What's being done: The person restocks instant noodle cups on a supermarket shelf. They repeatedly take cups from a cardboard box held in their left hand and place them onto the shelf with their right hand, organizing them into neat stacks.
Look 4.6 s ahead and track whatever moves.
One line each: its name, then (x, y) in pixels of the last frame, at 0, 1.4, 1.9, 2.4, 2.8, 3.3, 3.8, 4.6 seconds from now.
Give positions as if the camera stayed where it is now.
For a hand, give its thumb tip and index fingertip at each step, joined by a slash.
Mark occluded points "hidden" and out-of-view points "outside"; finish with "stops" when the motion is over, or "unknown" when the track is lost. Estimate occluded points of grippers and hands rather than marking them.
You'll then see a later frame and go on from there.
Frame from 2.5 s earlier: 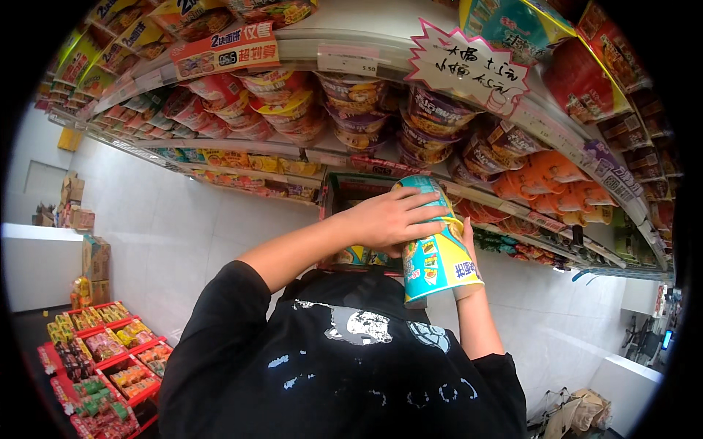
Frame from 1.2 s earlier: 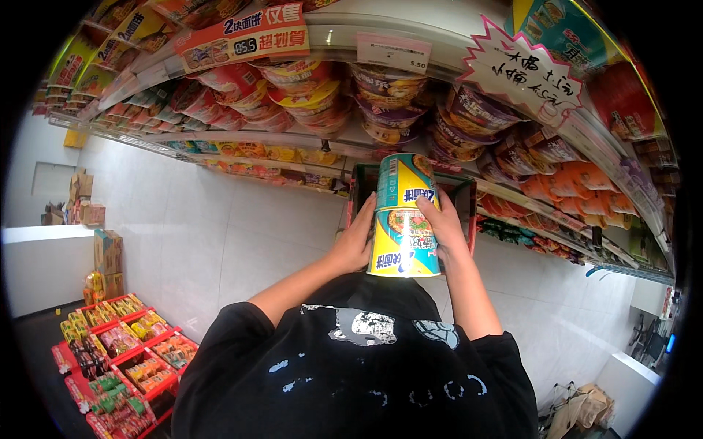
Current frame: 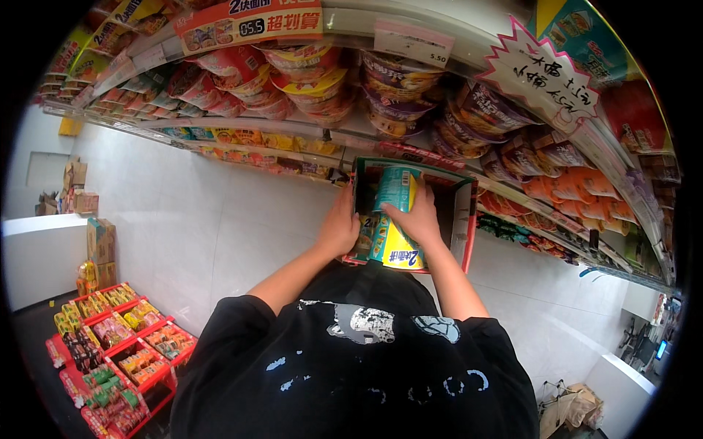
teal and yellow noodle cup: (398, 189) (377, 196) stops
teal and yellow noodle cup: (398, 241) (379, 231) stops
left hand: (355, 215)/(348, 183) (351, 216)/(348, 183) (358, 207)/(348, 176) (495, 51)/(508, 4) unknown
right hand: (386, 208)/(423, 177) (379, 203)/(392, 192) (431, 247)/(437, 229) (420, 240)/(427, 232) (424, 236)/(431, 232) (427, 235)/(433, 232) (423, 236)/(430, 230) (466, 268)/(492, 171)

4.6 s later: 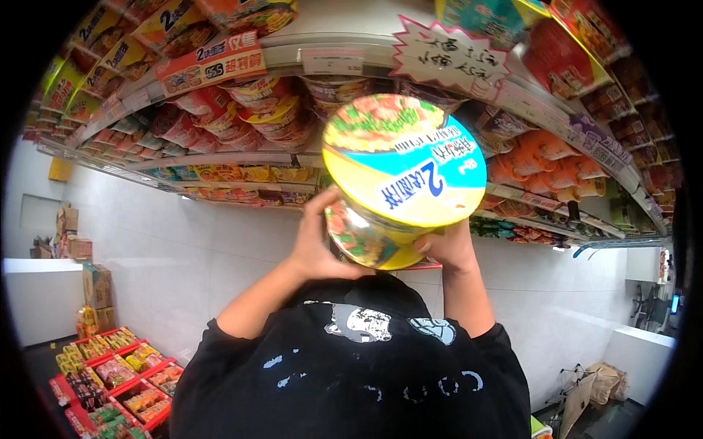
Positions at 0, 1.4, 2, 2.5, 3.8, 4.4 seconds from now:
teal and yellow noodle cup: (373, 236) (394, 191) (390, 205) (395, 211) stops
teal and yellow noodle cup: (404, 165) (395, 249) (384, 253) (397, 244) stops
left hand: (364, 270)/(331, 190) (384, 240)/(379, 220) (374, 266)/(375, 249) (363, 270)/(366, 258) unknown
right hand: (417, 243)/(434, 158) (388, 195)/(419, 194) (380, 218)/(417, 200) (384, 217)/(418, 205) (399, 251)/(406, 247) (398, 248)/(406, 243)

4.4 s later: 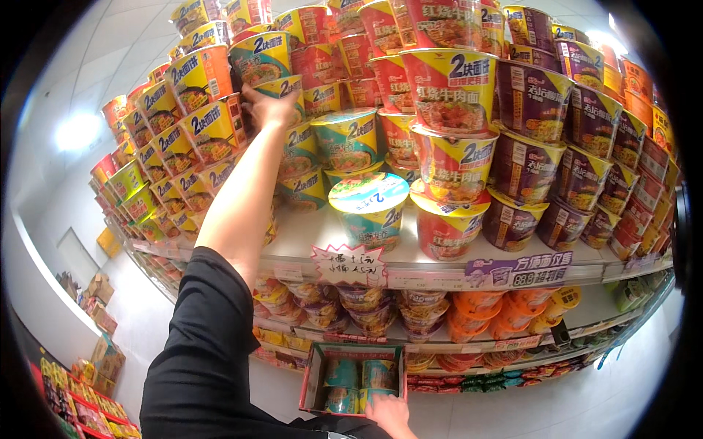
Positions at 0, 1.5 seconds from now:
teal and yellow noodle cup: (277, 99) (315, 374)
teal and yellow noodle cup: (261, 58) (293, 318)
left hand: (299, 92)/(243, 87) (304, 397)/(283, 347)
right hand: (369, 404)/(377, 401) (332, 374)/(368, 296)

